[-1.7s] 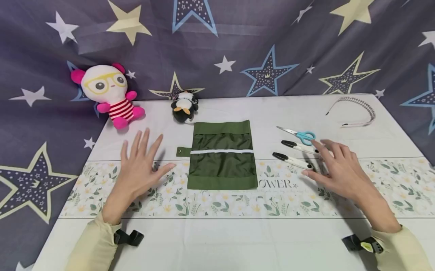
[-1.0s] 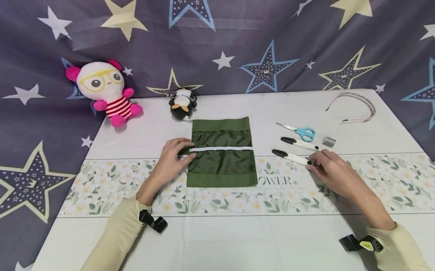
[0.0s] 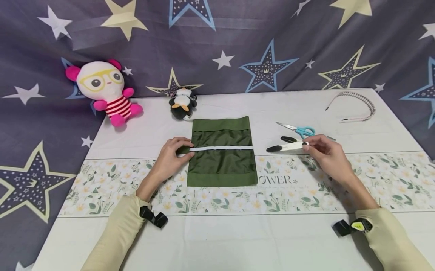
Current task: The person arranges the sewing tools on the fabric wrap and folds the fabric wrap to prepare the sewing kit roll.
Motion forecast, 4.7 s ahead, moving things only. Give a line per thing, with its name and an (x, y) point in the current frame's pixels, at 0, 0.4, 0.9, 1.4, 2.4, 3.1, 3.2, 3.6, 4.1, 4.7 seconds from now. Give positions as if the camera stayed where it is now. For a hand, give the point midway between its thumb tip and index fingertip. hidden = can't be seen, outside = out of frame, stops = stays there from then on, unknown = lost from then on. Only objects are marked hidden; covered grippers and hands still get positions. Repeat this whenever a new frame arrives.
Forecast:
white thread snips with black cap: (287, 147) (281, 142) (272, 137) (264, 132) (238, 130) (231, 131) (229, 131) (226, 133) (223, 137) (220, 142)
right hand: (299, 144) (292, 137) (282, 130) (272, 124) (243, 118) (234, 117) (232, 116) (227, 118) (222, 122) (218, 126)

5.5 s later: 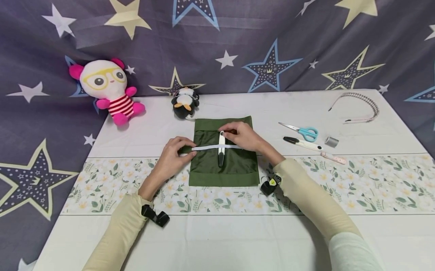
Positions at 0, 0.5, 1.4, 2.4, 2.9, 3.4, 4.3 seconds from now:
right hand: (217, 132) (216, 136) (216, 139) (227, 133) (255, 129) (284, 131) (315, 143)

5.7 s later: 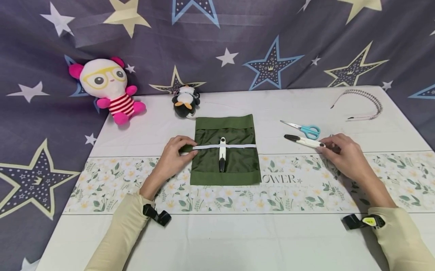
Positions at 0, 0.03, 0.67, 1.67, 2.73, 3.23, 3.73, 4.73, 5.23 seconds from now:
white thread snips with black cap: (304, 141) (304, 141) (305, 138) (297, 131) (265, 124) (247, 126) (236, 125) (221, 127) (219, 129)
right hand: (315, 145) (315, 145) (316, 138) (309, 124) (272, 114) (256, 112) (243, 110) (223, 111) (220, 113)

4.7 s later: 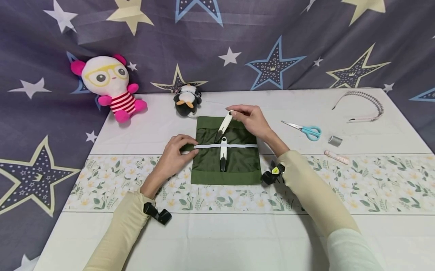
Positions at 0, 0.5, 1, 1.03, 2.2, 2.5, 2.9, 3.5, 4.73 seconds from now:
white thread snips with black cap: (224, 126) (221, 128) (220, 129) (220, 129) (217, 130) (217, 133) (215, 138) (214, 141) (213, 150)
right hand: (225, 110) (222, 113) (222, 113) (222, 114) (218, 116) (216, 119) (212, 123) (210, 127) (209, 135)

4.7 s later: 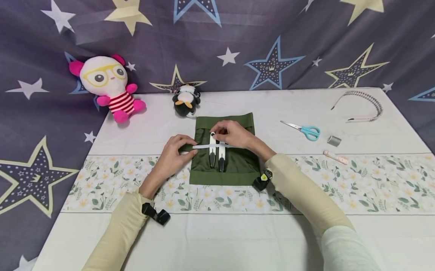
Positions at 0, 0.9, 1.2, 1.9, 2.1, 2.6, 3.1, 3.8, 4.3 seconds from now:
right hand: (208, 135) (208, 140) (208, 140) (207, 140) (208, 139) (217, 132) (249, 126) (287, 124) (308, 125)

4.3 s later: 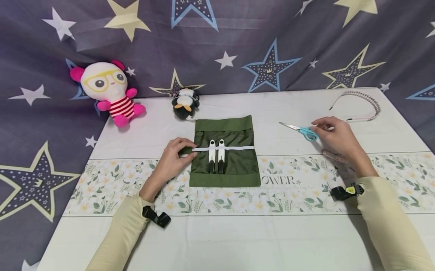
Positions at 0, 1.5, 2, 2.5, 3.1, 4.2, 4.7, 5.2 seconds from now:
blue-handled scissors: (300, 129) (300, 129) (299, 128) (300, 128) (298, 126) (287, 121) (271, 123) (259, 125)
right hand: (307, 125) (309, 131) (308, 128) (309, 126) (310, 122) (299, 114) (283, 114) (270, 114)

